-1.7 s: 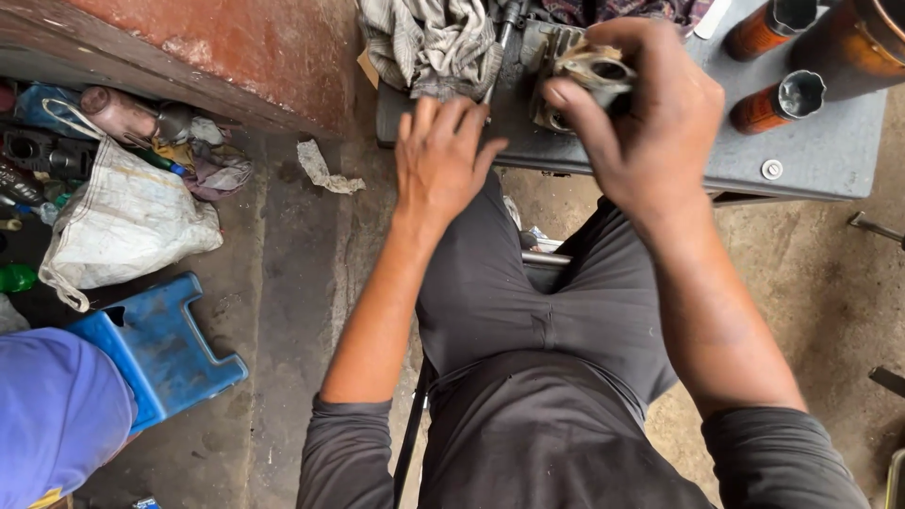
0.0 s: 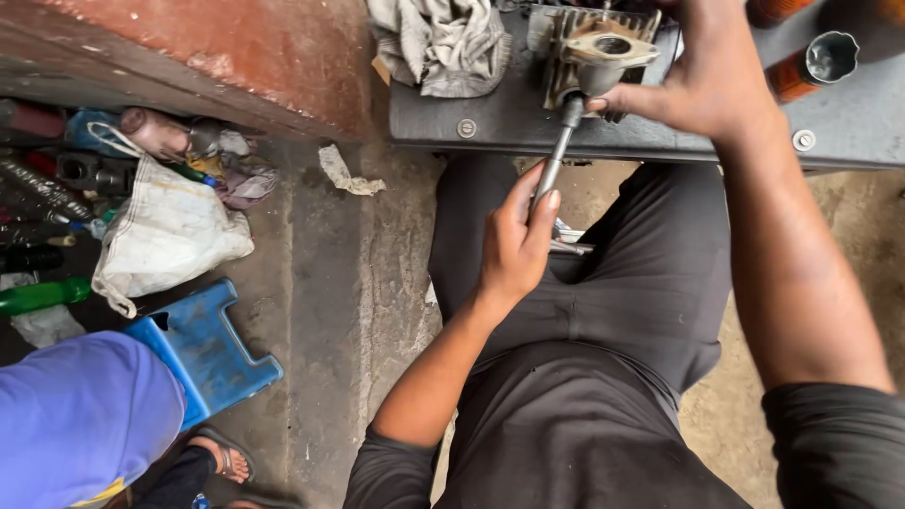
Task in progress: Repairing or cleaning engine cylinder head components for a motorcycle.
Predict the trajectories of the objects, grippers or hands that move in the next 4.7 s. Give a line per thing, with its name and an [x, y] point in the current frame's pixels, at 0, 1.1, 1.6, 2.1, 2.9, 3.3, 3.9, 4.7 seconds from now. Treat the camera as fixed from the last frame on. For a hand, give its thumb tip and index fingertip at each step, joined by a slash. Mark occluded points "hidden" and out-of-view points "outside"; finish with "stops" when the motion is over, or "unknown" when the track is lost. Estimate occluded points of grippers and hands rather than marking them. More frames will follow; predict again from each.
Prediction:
finned cylinder head with intake pipe: [597, 59] [593, 71] [595, 71] [588, 71] stops
T-handle socket wrench: [553, 163] [549, 152] [556, 152] [561, 151] [545, 159] [535, 168] stops
open-end spanner: hidden hidden hidden [691, 58] [650, 159] [631, 101] [627, 90] [596, 136]
left hand: [553, 194]/[550, 161] [552, 178]/[552, 145] [551, 185]/[534, 138] [537, 186]/[554, 159] [527, 215]/[545, 187] [523, 210]/[559, 195] [537, 212]/[524, 167] [548, 205]/[541, 170]
right hand: [595, 101]/[642, 2] [583, 77]/[616, 29] [578, 82]/[622, 21] [618, 102]/[678, 9] [655, 173]/[661, 166] [648, 98]/[681, 90] [590, 103]/[642, 76] [580, 132]/[616, 131]

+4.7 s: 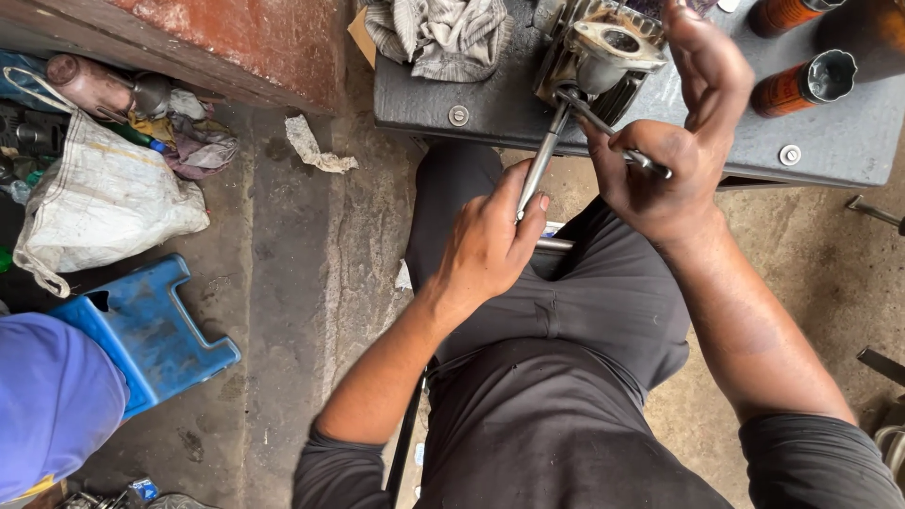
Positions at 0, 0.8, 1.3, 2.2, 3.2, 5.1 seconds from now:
finned cylinder head with intake pipe: [602, 62] [593, 50] [600, 46] [589, 46] stops
T-handle socket wrench: [539, 161] [551, 156] [555, 144] [531, 147] [509, 148] [549, 161]
open-end spanner: [608, 130] [620, 118] [630, 112] [668, 39] [671, 86] [671, 86]
left hand: [544, 199]/[538, 161] [557, 191]/[537, 163] [529, 206]/[524, 167] [526, 181]/[517, 165] [524, 175]/[516, 154] [425, 424]/[410, 373]
right hand: [588, 123]/[631, 126] [590, 110]/[644, 95] [591, 102]/[637, 91] [708, 26]/[691, 49] [689, 128]/[704, 91] [597, 90]/outside

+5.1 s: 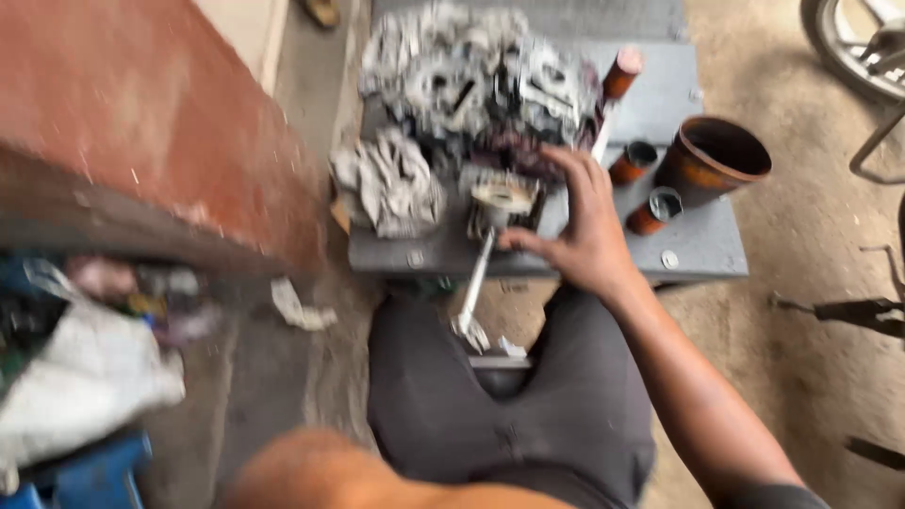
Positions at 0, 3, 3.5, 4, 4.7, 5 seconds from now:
finned cylinder head with intake pipe: [503, 204] [497, 213] [497, 216] [506, 222] [509, 207] [501, 213]
T-handle socket wrench: [477, 280] [477, 280] [477, 280] [477, 302] [467, 289] [465, 294]
right hand: [510, 238]/[552, 149] [492, 218]/[514, 163] [499, 232]/[507, 153] [494, 229]/[512, 160] [500, 221]/[522, 165] [478, 227]/[516, 142]

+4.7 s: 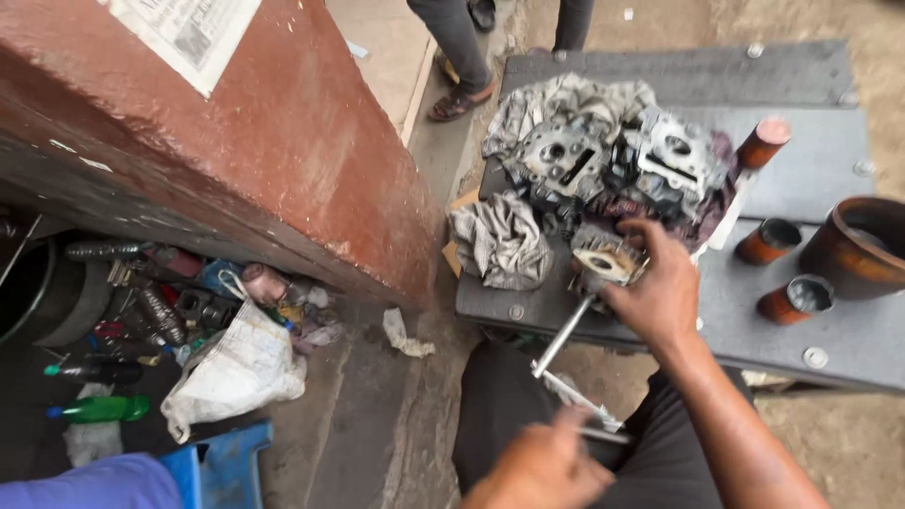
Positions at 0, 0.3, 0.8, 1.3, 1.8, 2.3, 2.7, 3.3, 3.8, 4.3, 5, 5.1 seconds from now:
left hand: [572, 441]/[566, 390] [550, 410]/[533, 374] [538, 396]/[536, 366] [558, 420]/[550, 380] [525, 376]/[527, 344] [592, 445]/[589, 429] [559, 408]/[563, 370] [554, 404]/[551, 384] [556, 424]/[559, 390] [569, 417]/[581, 397] [536, 382]/[538, 356] [543, 406]/[545, 385]
right hand: [597, 275]/[626, 225] [576, 278]/[624, 205] [581, 266]/[622, 222] [577, 270]/[620, 234] [593, 272]/[622, 236] [590, 270]/[623, 236] [596, 277]/[627, 234] [595, 278]/[624, 235] [592, 278]/[622, 242] [595, 277]/[628, 228] stops

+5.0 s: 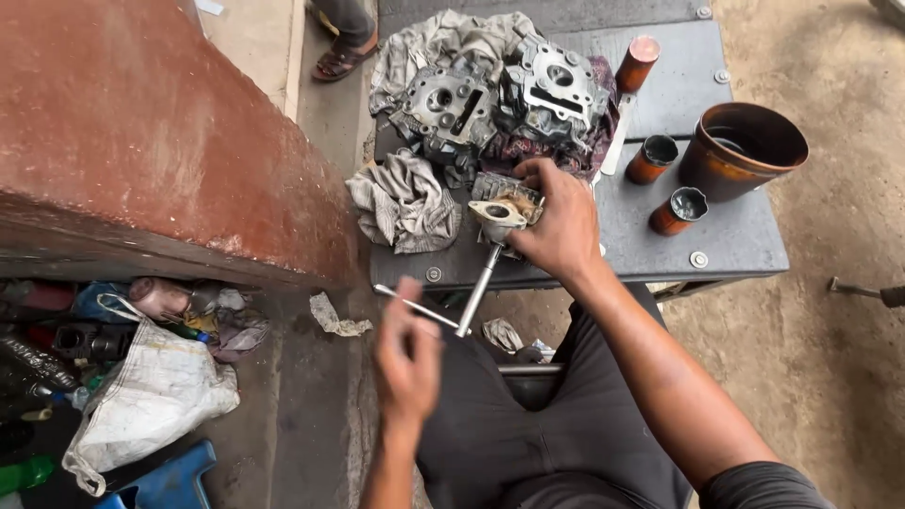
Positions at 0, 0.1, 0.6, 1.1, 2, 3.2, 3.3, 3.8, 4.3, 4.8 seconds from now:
left hand: [464, 340]/[462, 314] [478, 361]/[476, 341] [498, 366]/[485, 333] [489, 367]/[477, 334] [464, 349]/[467, 325] [507, 374]/[506, 346] [477, 351]/[470, 325] [470, 357]/[458, 336] [469, 355]/[463, 307] [474, 361]/[472, 334]

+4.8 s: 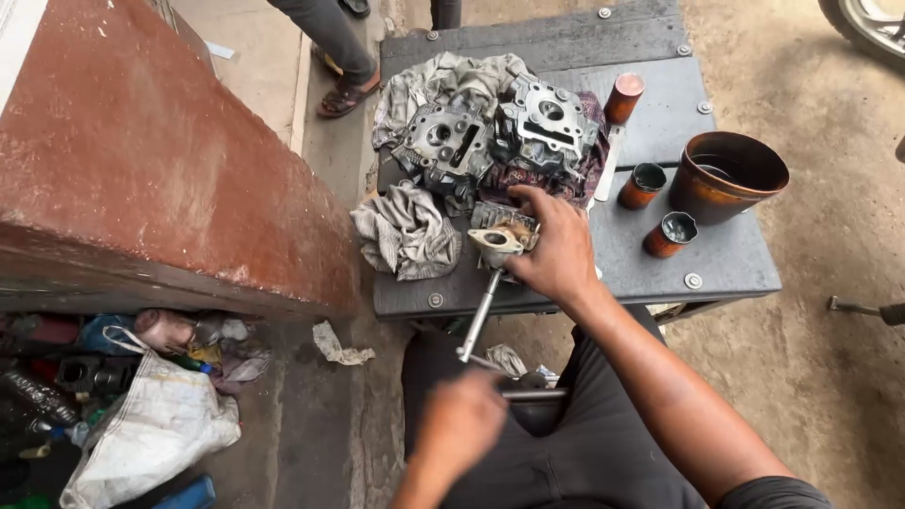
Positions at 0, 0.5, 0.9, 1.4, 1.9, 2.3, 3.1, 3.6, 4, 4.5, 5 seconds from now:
left hand: [474, 378]/[471, 352] [472, 377]/[477, 357] [447, 367]/[435, 339] [503, 416]/[504, 376] [440, 366]/[427, 326] [450, 369]/[451, 340] [507, 408]/[506, 363] [457, 366]/[452, 349] [447, 366]/[432, 323] [505, 411]/[500, 382] [440, 356]/[427, 318]
right hand: [503, 249]/[514, 186] [502, 255]/[509, 197] [494, 265]/[504, 185] [488, 258]/[500, 200] [490, 259]/[502, 204] [495, 259]/[505, 204] [496, 256]/[505, 203] [497, 256]/[505, 205] [492, 254]/[506, 204] [496, 253]/[508, 191] [498, 251]/[514, 201]

